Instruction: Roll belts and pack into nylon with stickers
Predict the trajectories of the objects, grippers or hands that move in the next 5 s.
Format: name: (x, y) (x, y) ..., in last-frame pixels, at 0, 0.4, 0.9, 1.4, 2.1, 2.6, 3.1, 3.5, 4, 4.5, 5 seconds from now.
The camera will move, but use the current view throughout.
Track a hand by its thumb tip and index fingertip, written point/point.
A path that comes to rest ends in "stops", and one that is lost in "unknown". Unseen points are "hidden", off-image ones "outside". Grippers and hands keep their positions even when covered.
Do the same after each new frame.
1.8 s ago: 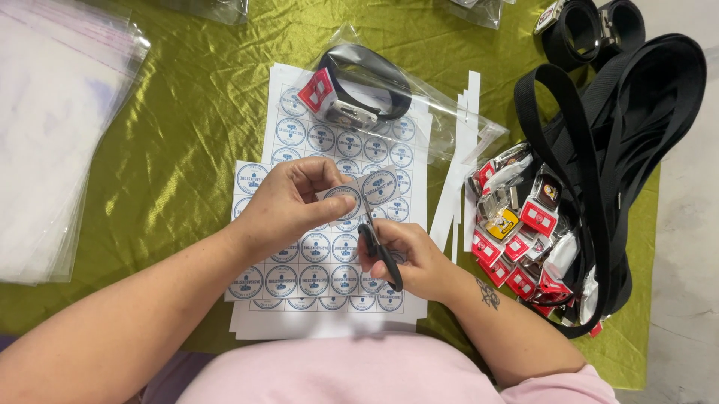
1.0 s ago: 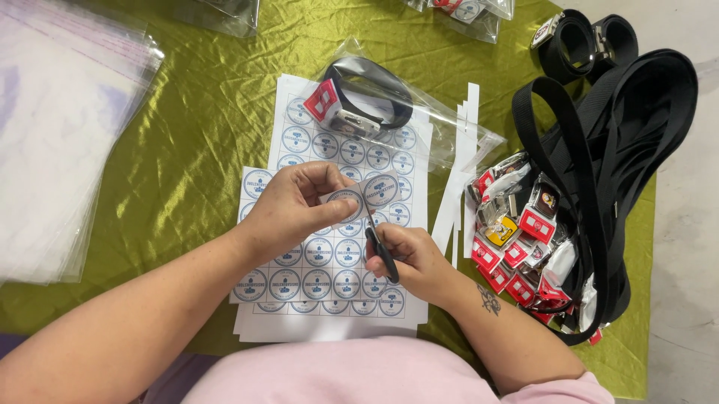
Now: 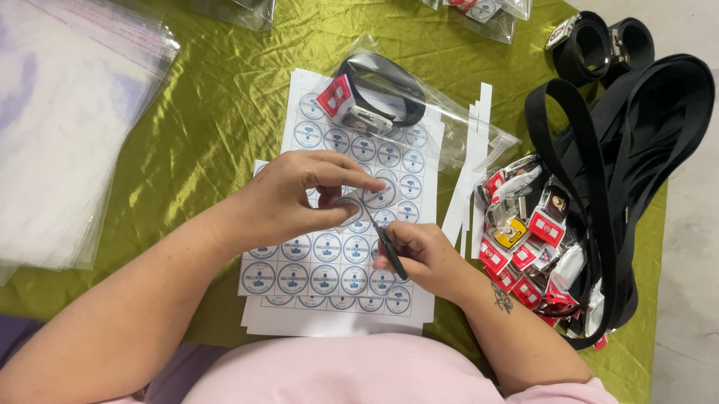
black-handled scissors: (383, 237) (385, 240) (385, 237) (386, 223) (398, 227) stops
round blue and white sticker: (380, 192) (384, 201) (382, 197) (383, 183) (393, 200) (410, 204) (521, 156) (513, 135) (497, 157) (432, 141) (401, 140)
left hand: (352, 206)/(379, 184) (355, 220)/(384, 192) (356, 215)/(384, 188) (355, 205)/(381, 171) (363, 219)/(391, 200) (361, 215)/(381, 180) (355, 158)/(351, 104) (356, 159)/(344, 98) (356, 162)/(343, 102) (353, 162)/(342, 106) (352, 164)/(342, 109)
right hand: (370, 258)/(380, 255) (371, 267)/(382, 260) (371, 264)/(384, 261) (389, 246)/(399, 239) (405, 209)/(394, 193) (422, 210)/(419, 190) (531, 165)/(533, 155) (524, 141)/(527, 129) (506, 159)/(508, 150) (441, 153)/(444, 140) (418, 140)/(412, 133)

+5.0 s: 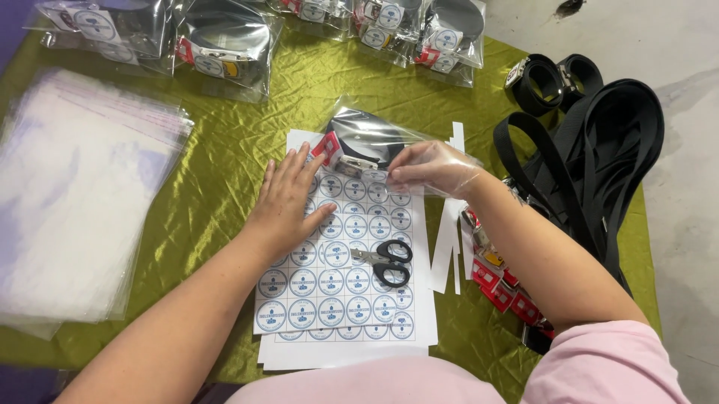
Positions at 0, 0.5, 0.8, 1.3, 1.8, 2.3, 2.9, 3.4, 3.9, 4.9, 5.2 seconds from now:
round blue and white sticker: (379, 180) (383, 178) (367, 178) (349, 172) hidden hidden hidden hidden hidden hidden hidden
rolled black belt with red tag: (362, 143) (362, 143) (362, 143) (362, 143) (365, 149) (368, 150) (374, 190) (356, 190) (354, 192) (352, 199) (351, 202)
clear plastic bag: (393, 151) (390, 152) (389, 150) (387, 150) (395, 145) (394, 145) (369, 156) (374, 161) (365, 171) stops
left hand: (336, 205)/(323, 158) (336, 208)/(324, 160) (334, 206)/(323, 159) (334, 205)/(322, 160) (349, 200)/(341, 181) (347, 193)/(350, 182) (318, 171)/(317, 141) (313, 166)/(315, 169) (308, 167)/(311, 169) (292, 159)/(295, 171) (294, 167)/(292, 182)
right hand: (393, 178)/(388, 172) (402, 181)/(394, 168) (404, 183)/(379, 180) (402, 179)/(355, 180) (519, 150)/(519, 119) (431, 143)/(434, 145) (439, 136)/(439, 131) (448, 162)/(446, 155) (414, 178)/(421, 164) (424, 180)/(452, 144) (426, 181)/(419, 154)

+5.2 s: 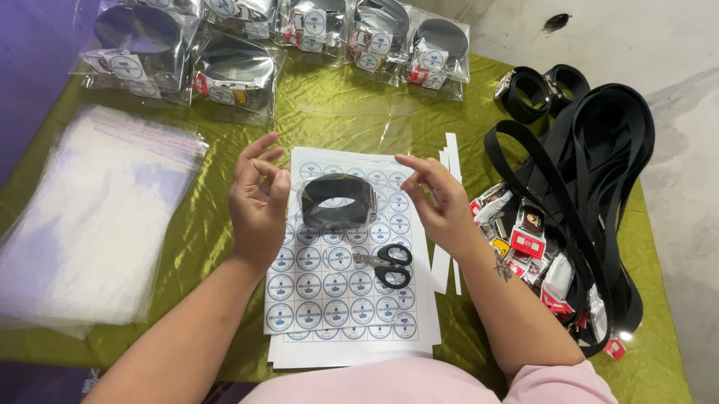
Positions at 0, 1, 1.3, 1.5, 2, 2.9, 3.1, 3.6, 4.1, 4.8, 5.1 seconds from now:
rolled black belt with red tag: (338, 203) (339, 206) (346, 212) (346, 214) (359, 183) (356, 180) (364, 166) (341, 140) (321, 89) (315, 95) (314, 94)
clear plastic bag: (348, 175) (347, 198) (346, 209) (346, 213) (361, 175) (357, 176) (363, 163) (341, 140) (321, 89) (315, 95) (314, 94)
left hand: (284, 172)/(283, 187) (286, 174)/(288, 182) (341, 217)/(317, 184) (346, 230)/(332, 197) (318, 183)/(333, 169) (319, 173)/(337, 181) (332, 184)/(340, 180) (302, 164)/(308, 156) (280, 168)/(276, 156) (286, 168)/(286, 159) (289, 168)/(289, 159)
right hand: (409, 182)/(399, 157) (409, 179)/(402, 174) (407, 191)/(407, 201) (369, 228)/(368, 185) (394, 178)/(382, 173) (387, 182)/(381, 177) (394, 171)/(386, 167) (375, 136)/(370, 143) (350, 86)/(351, 92) (342, 84)/(364, 92) (330, 132)/(327, 87)

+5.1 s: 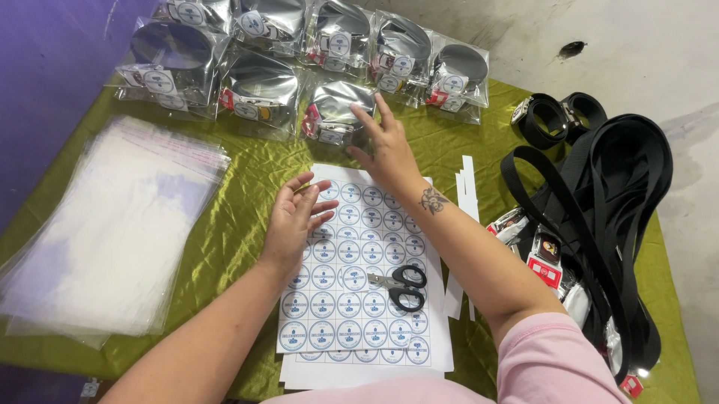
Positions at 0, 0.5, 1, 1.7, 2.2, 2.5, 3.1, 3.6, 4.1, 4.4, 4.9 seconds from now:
black belt with yellow buckle and red tag: hidden hidden hidden (581, 164) (562, 156) (403, 212) (445, 228) (404, 293) (414, 304) (423, 246) (405, 223)
left hand: (313, 186)/(313, 176) (314, 186)/(315, 176) (358, 217)/(352, 192) (366, 237)/(353, 191) (389, 252)/(363, 180) (337, 198)/(340, 178) (335, 212)/(334, 192) (342, 203)/(335, 190) (352, 218)/(331, 223) (410, 323)/(409, 293) (339, 224)/(339, 224)
right hand: (352, 150)/(352, 107) (346, 143)/(343, 113) (366, 192)/(363, 141) (580, 182)/(589, 206) (640, 125)/(604, 101) (473, 184)/(464, 177) (645, 163)/(611, 161) (447, 238)/(435, 222) (398, 298)/(420, 294) (412, 268)/(431, 274) (457, 232)/(486, 234)

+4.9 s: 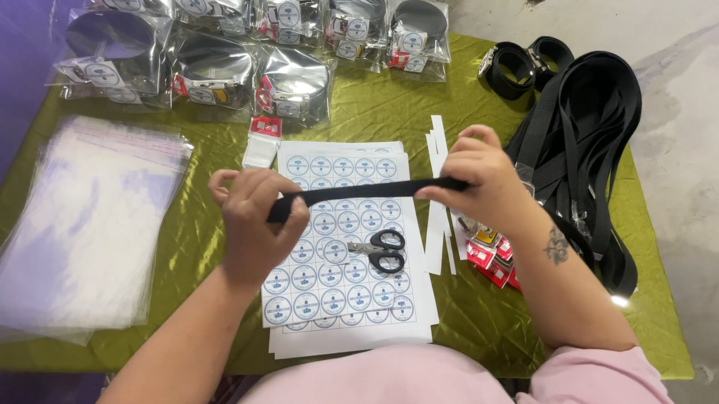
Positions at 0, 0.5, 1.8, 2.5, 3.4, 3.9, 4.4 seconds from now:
black belt with yellow buckle and red tag: (365, 190) (381, 153) (382, 197) (352, 197) (345, 193) (348, 189) (359, 192)
left hand: (299, 199)/(300, 199) (198, 173)/(204, 172) (325, 213)/(326, 208) (332, 226)/(335, 197) (321, 225)/(324, 200) (299, 207)/(306, 189) (317, 220)/(331, 196)
right hand: (417, 191)/(446, 190) (518, 144)/(563, 139) (397, 137)/(402, 131) (352, 247)/(350, 220) (394, 213)/(387, 214) (386, 228)/(382, 221) (402, 223)/(385, 211)

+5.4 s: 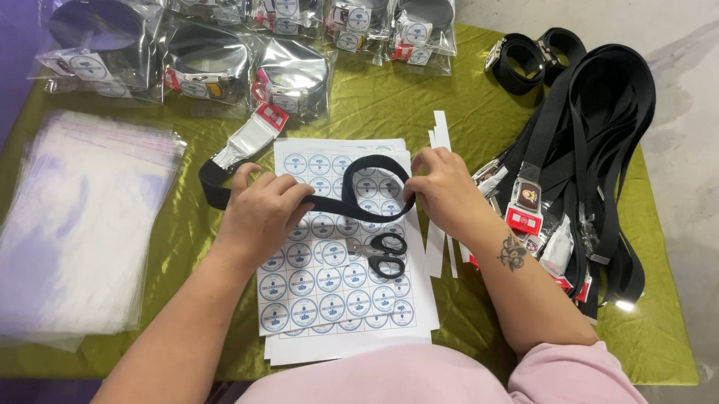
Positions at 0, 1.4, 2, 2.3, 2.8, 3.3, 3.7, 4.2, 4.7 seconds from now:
black belt with yellow buckle and red tag: (368, 191) (374, 181) (352, 188) (356, 174) (360, 167) (358, 170) (359, 173) (358, 182) (363, 181)
left hand: (304, 204)/(306, 193) (268, 196)/(280, 185) (292, 196)/(304, 194) (289, 185)/(294, 168) (305, 189)/(307, 174) (316, 208)/(314, 194) (278, 173)/(276, 161) (299, 187)/(301, 177) (293, 178)/(292, 173)
right hand: (416, 190)/(413, 200) (373, 211)/(374, 197) (381, 231)/(365, 207) (381, 207)/(368, 204) (380, 196)/(369, 194) (370, 208)/(363, 198) (375, 205)/(368, 199) (366, 237)/(363, 206) (387, 212)/(377, 205)

